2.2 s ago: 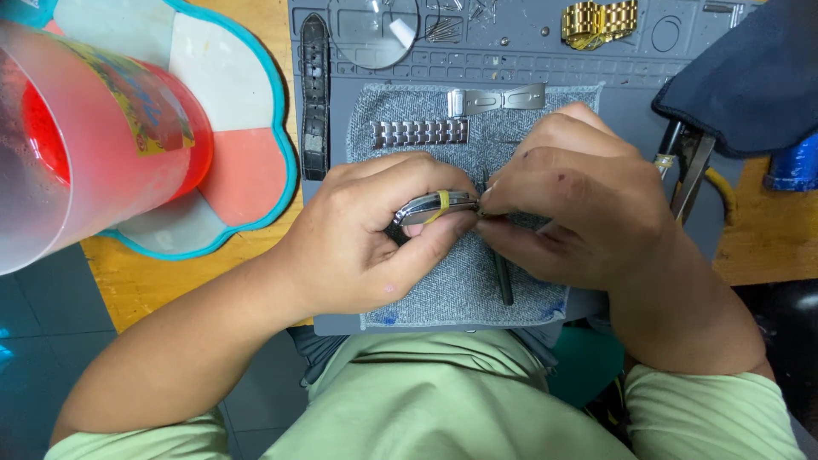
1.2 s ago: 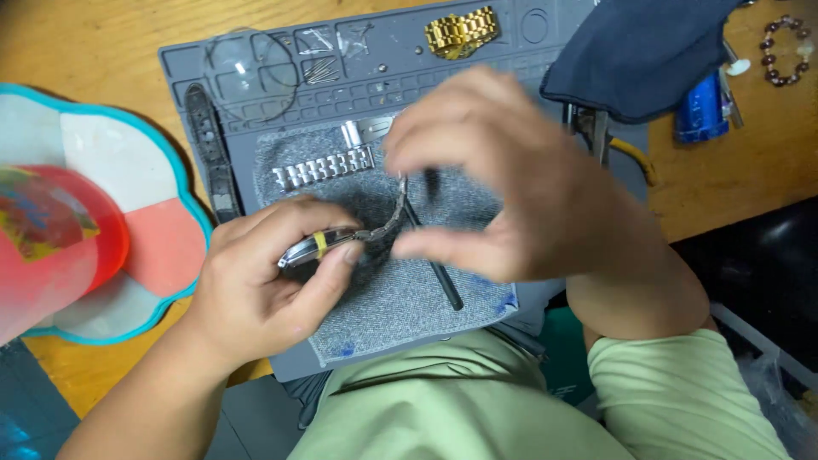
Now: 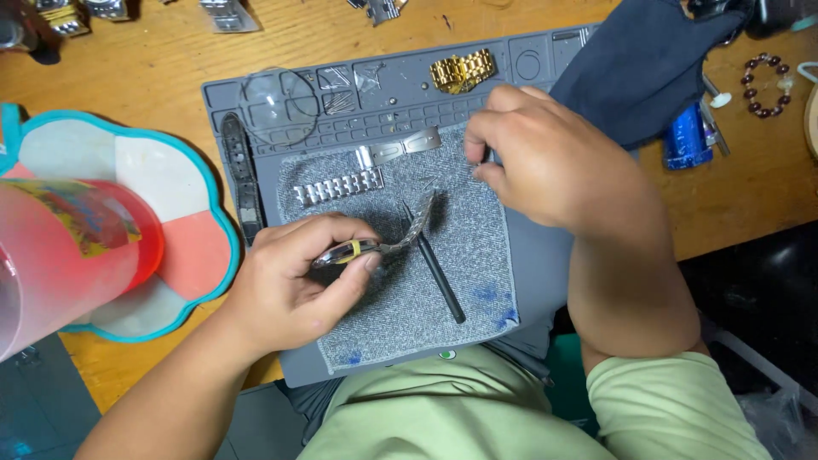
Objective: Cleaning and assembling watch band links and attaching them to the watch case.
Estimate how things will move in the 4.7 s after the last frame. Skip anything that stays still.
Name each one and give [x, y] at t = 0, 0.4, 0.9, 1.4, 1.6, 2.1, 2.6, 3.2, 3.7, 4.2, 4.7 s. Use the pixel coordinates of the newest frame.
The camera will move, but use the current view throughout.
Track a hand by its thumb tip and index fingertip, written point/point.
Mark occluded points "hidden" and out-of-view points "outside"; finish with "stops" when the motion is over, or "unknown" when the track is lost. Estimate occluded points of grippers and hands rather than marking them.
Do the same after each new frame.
silver watch case with yellow stripe and attached band: [349, 250] [323, 254] [298, 262] [300, 255] [300, 255] [298, 252] [298, 249] [299, 219] [283, 216] [306, 233] [377, 257]
short dark metal rod: [442, 175] [410, 196] [373, 234] [371, 236] [370, 237] [367, 234] [366, 232] [367, 201] [397, 188] [425, 177] hidden
left hand: [368, 263]/[369, 244] [354, 261]/[359, 244] [345, 265]/[346, 244] [346, 261]/[346, 241] [346, 261]/[346, 241] [345, 257]/[345, 237] [343, 255]/[343, 236] [324, 231]/[352, 235] [307, 221]/[350, 217] [323, 220]/[357, 231] [364, 273]/[407, 241]
right hand: [487, 174]/[480, 160] [417, 212]/[432, 181] [383, 248]/[393, 219] [380, 250]/[394, 228] [382, 253]/[392, 232] [374, 246]/[387, 227] [377, 243]/[387, 225] [379, 188]/[371, 182] [375, 238]/[368, 208] [429, 198]/[424, 177] [390, 188]/[371, 164]

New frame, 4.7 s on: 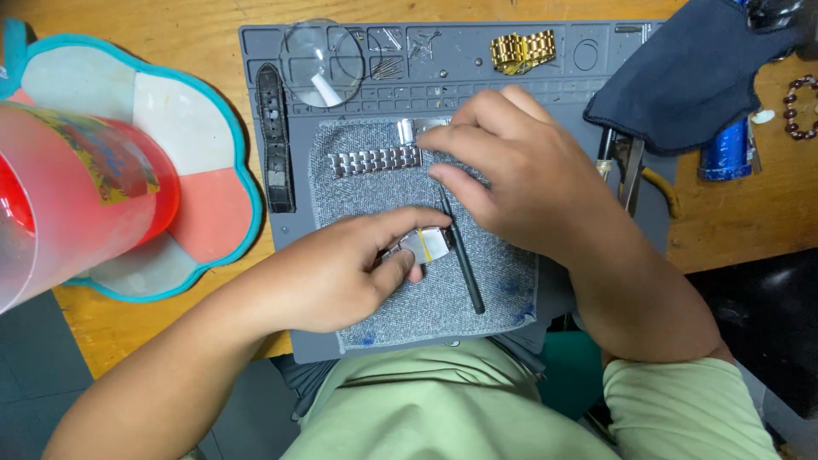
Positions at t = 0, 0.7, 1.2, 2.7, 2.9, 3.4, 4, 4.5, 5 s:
silver link watch band half: [376, 160] [379, 173] [405, 143] [398, 217] [398, 219] [451, 189] hidden hidden hidden
dark navy cleaning cloth: [684, 77] [684, 77] [684, 77] [436, 97] [341, 142] [385, 140] [476, 214] [455, 222] [452, 252]
left hand: [398, 260]/[444, 230] [410, 257]/[403, 258] [412, 217]/[402, 190] [389, 210]/[404, 184] [391, 221]/[378, 182] [420, 234]/[443, 180] [415, 247]/[438, 199] [395, 216]/[415, 195] [368, 315]/[385, 248]
right hand: [437, 172]/[424, 144] [395, 191]/[395, 159] [433, 161]/[436, 142] [493, 224]/[529, 196] [438, 222]/[442, 201] [473, 173]/[448, 180] [518, 147]/[496, 176] [479, 175]/[492, 214] [459, 208]/[450, 243]

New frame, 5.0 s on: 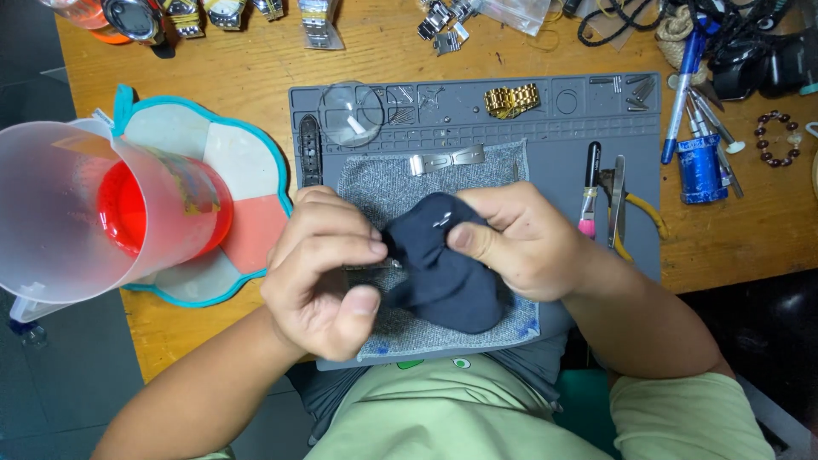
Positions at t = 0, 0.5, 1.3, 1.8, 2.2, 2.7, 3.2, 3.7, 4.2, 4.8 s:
silver watch case with yellow stripe and attached band: [418, 255] [418, 255] [418, 255] [418, 255] [418, 255] [418, 255] [422, 245] [425, 236] [393, 202] [402, 222]
silver link watch band half: hidden [442, 236] [412, 246] [403, 226] [350, 224] [412, 229] [485, 160] [484, 185] [468, 177] [502, 181]
dark navy cleaning cloth: [447, 266] [458, 259] [452, 273] [475, 274] [545, 179] [649, 125] stops
left hand: [374, 290]/[388, 246] [401, 279]/[397, 216] [414, 256]/[411, 223] [392, 247]/[382, 206] [333, 247]/[314, 198] [417, 246]/[409, 207] [441, 279]/[435, 232] [435, 259]/[429, 222] [404, 227]/[406, 178] [412, 256]/[428, 199]
right hand: [447, 223]/[441, 251] [451, 217]/[449, 251] [438, 260]/[429, 254] [451, 245]/[456, 254] [588, 134]/[603, 177] [438, 269]/[432, 141] [479, 170]/[459, 149] [463, 196]/[457, 166] [483, 186]/[466, 141] [474, 207]/[459, 188]

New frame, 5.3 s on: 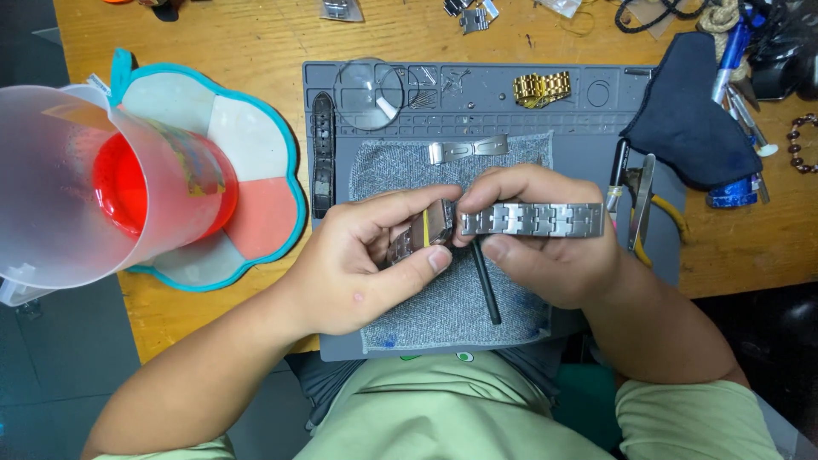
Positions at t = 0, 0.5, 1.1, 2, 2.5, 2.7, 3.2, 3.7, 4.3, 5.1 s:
silver watch case with yellow stripe and attached band: [427, 227] [424, 231] [421, 252] [418, 248] [416, 227] [418, 232] [418, 236] [418, 237] [421, 220] [422, 233]
silver link watch band half: [530, 220] [539, 208] [529, 216] [524, 188] [506, 195] [507, 194] [506, 191] [506, 193] [507, 202] [520, 245]
left hand: [438, 265]/[458, 198] [429, 250]/[446, 185] [444, 255]/[446, 218] [440, 248]/[442, 212] [432, 235]/[429, 199] [436, 239]/[432, 207] [434, 242]/[434, 211] [434, 246]/[434, 215] [431, 235]/[432, 211] [435, 236]/[434, 216]
right hand: [494, 249]/[473, 210] [478, 231]/[481, 205] [473, 243]/[473, 218] [477, 218]/[474, 201] [478, 231]/[470, 188] [474, 222]/[469, 193] [477, 215]/[466, 192] [478, 217]/[467, 194] [475, 214]/[463, 197] [459, 229]/[451, 214]

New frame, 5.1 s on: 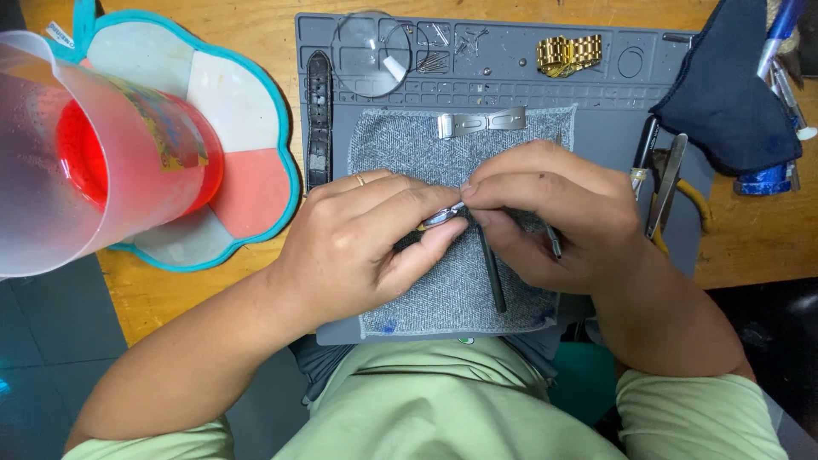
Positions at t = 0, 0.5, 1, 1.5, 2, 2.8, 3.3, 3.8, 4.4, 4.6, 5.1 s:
silver link watch band half: [550, 235] [548, 240] [542, 230] [485, 188] [458, 169] [452, 166] [456, 171] [453, 171] stops
left hand: [452, 221]/[453, 199] [451, 219]/[451, 204] [451, 227]/[450, 213] [458, 223]/[452, 215] [458, 214]/[453, 211] [451, 210]/[444, 209] [449, 216]/[440, 212] [448, 216]/[442, 209] [445, 219]/[432, 218] stops
right hand: [478, 213]/[472, 197] [482, 220]/[465, 215] [486, 219]/[467, 214] [717, 162]/[648, 39] [565, 166]/[551, 154] [524, 158]/[517, 155] [516, 153]/[506, 149] [507, 154]/[514, 145] [516, 150]/[522, 147] [519, 152]/[490, 119] [526, 159]/[513, 144]

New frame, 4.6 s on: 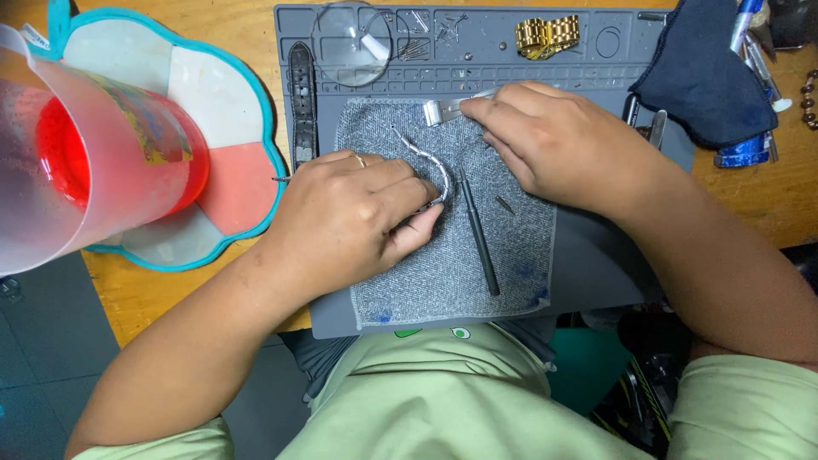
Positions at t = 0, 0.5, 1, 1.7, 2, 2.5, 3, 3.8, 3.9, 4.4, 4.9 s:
silver watch case with yellow stripe and attached band: [426, 207] [425, 206] [425, 207] hidden hidden hidden hidden [401, 213] [397, 216] [395, 244] [407, 238]
silver link watch band half: [429, 156] [428, 157] [429, 158] [413, 152] [407, 156] [408, 150] [407, 152] [406, 150] [404, 152] [422, 194] [442, 239]
left hand: [426, 202]/[413, 202] [426, 206]/[413, 202] [429, 203]/[412, 203] [418, 204]/[409, 201] [416, 200]/[403, 200] [417, 199]/[400, 202] [412, 203]/[399, 202] [409, 206]/[396, 202] [403, 207]/[396, 206] [412, 263]/[406, 266] [423, 265]/[421, 267]
right hand: [499, 135]/[468, 104] [506, 142]/[492, 127] [491, 137]/[493, 134] [457, 205]/[437, 197] [443, 204]/[439, 185] [440, 206]/[434, 198] [435, 211]/[432, 204] [433, 207]/[419, 199] [439, 209]/[412, 198] [431, 263]/[409, 228] [445, 259]/[427, 215]

